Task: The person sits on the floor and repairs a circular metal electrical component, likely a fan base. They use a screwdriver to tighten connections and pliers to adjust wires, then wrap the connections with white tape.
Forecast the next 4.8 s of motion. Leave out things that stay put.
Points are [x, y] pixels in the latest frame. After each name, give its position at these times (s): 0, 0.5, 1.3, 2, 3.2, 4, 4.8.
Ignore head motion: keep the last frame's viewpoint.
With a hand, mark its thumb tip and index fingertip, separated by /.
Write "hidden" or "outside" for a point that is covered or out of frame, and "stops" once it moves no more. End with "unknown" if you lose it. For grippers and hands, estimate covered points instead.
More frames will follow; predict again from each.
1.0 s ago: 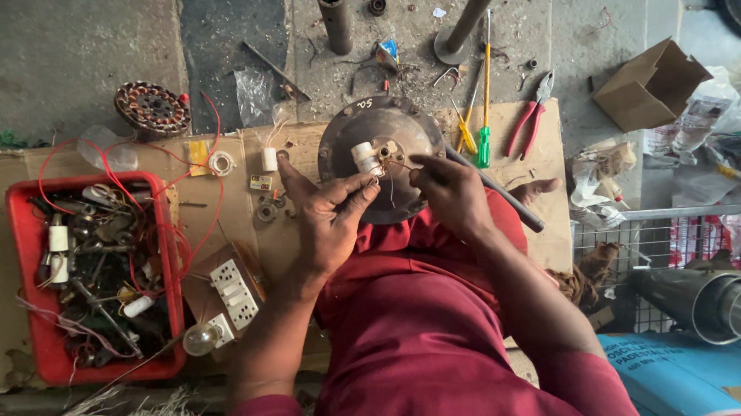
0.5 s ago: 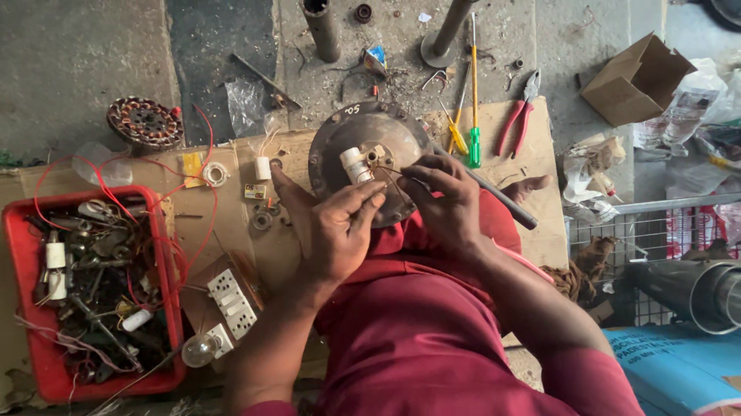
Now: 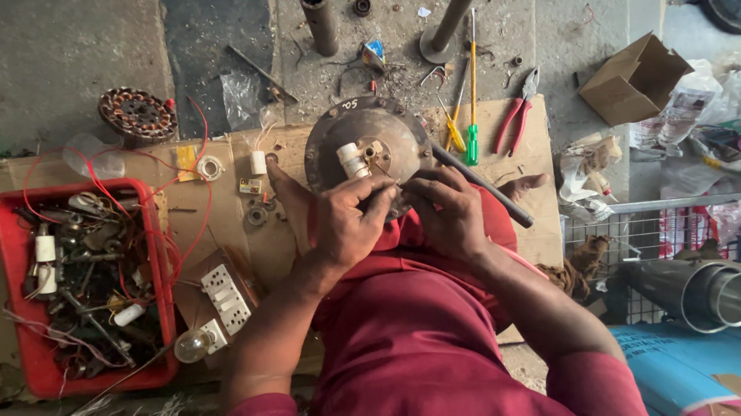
right hand: [409, 197]/[409, 186] [407, 204]/[401, 191] [404, 193]/[419, 181] [406, 194]/[415, 171] [408, 207]/[412, 196] [405, 208]/[407, 197] [402, 209]/[402, 200]

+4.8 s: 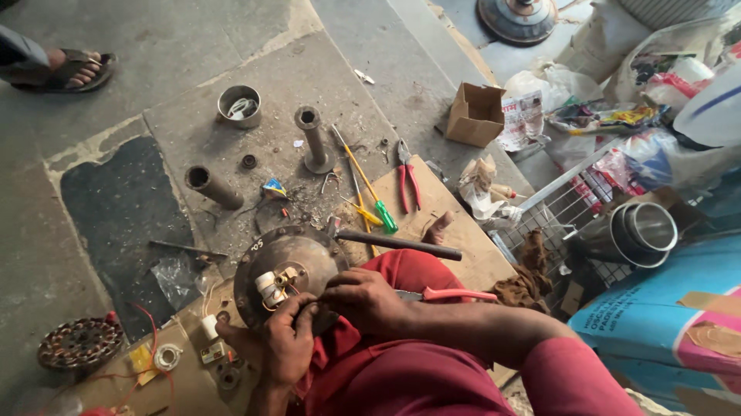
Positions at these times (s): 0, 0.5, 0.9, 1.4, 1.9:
right hand: [329, 307]/[324, 300] [333, 301]/[323, 290] [322, 303]/[323, 300] [325, 299]/[319, 289] [318, 295]/[316, 301]

